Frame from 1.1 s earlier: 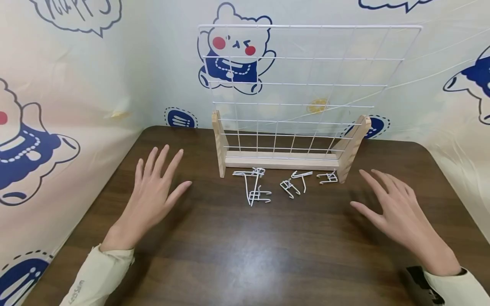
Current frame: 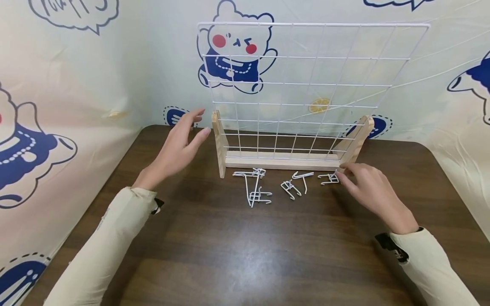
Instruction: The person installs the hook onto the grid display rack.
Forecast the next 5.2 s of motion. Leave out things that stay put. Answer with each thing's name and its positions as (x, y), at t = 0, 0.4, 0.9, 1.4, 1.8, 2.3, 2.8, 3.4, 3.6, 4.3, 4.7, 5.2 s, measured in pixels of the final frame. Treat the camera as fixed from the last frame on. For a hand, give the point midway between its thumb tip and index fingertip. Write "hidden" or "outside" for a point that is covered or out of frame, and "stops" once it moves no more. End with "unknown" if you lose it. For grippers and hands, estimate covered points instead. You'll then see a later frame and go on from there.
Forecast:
white wire hook: (329, 178) (328, 178) (327, 179) (325, 176) (329, 173) (332, 168) (328, 165) (330, 156) (332, 153) (349, 127) (366, 113) (387, 89)
left hand: (200, 119) (211, 107) (218, 113) (217, 113) stops
right hand: (332, 172) (326, 173) (327, 179) (321, 174) (322, 167) (326, 160) (325, 158) (326, 151) (330, 149) (351, 127) (363, 114) (385, 89)

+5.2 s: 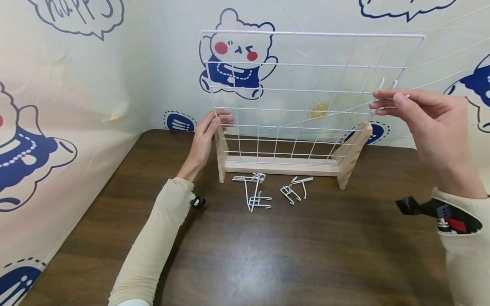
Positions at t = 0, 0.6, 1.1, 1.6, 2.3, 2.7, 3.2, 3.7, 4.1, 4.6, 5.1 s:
white wire hook: (385, 95) (393, 76) (386, 83) (389, 85) stops
right hand: (383, 95) (390, 74) (381, 80) (380, 99) (355, 136) (327, 160) (311, 176) (304, 184) (301, 189) (297, 193) (310, 197)

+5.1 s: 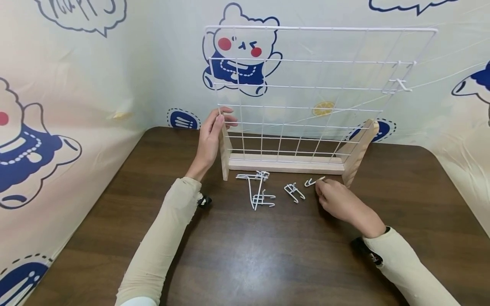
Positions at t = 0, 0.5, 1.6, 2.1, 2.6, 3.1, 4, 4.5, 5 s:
white wire hook: (315, 182) (316, 182) (318, 191) (313, 193) (313, 194) (316, 183) (323, 174) (322, 159) (323, 149)
right hand: (314, 196) (322, 193) (315, 186) (306, 188) (304, 190) (309, 183) (315, 169) (316, 161) (316, 150)

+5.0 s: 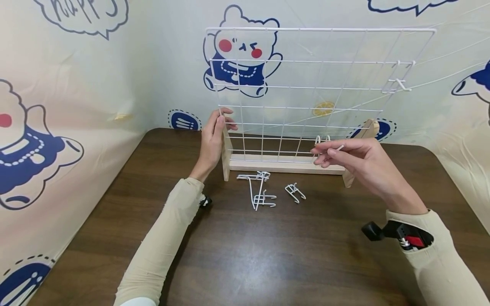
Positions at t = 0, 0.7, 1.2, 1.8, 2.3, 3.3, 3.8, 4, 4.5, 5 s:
white wire hook: (323, 149) (331, 123) (337, 108) (329, 91) (315, 73) (307, 78) stops
right hand: (317, 150) (327, 125) (333, 109) (321, 93) (297, 79) (286, 92) (300, 99) (305, 114) (296, 154) (288, 180)

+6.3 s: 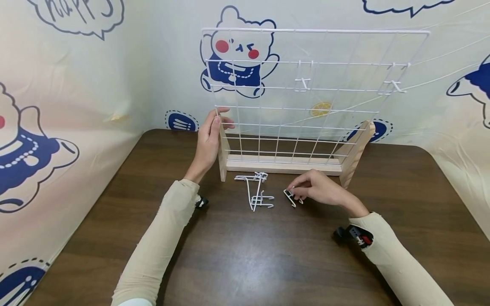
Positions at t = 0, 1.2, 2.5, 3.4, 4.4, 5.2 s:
white wire hook: (292, 197) (288, 195) (290, 181) (288, 172) (271, 152) (266, 130)
right hand: (284, 191) (282, 191) (283, 179) (282, 170) (265, 155) (261, 134)

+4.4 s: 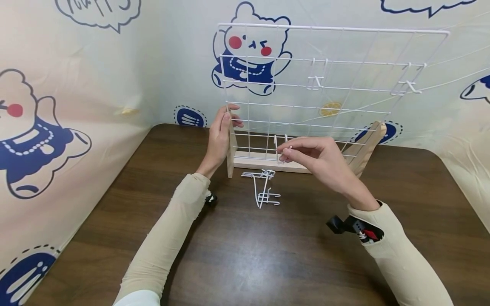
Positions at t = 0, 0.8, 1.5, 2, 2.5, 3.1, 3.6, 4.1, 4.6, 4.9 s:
white wire hook: (283, 149) (279, 127) (274, 100) (266, 79) (264, 66) (263, 72) stops
right hand: (276, 152) (273, 131) (265, 104) (256, 86) (252, 73) (251, 77) (249, 88) (262, 105) (270, 127) (272, 135)

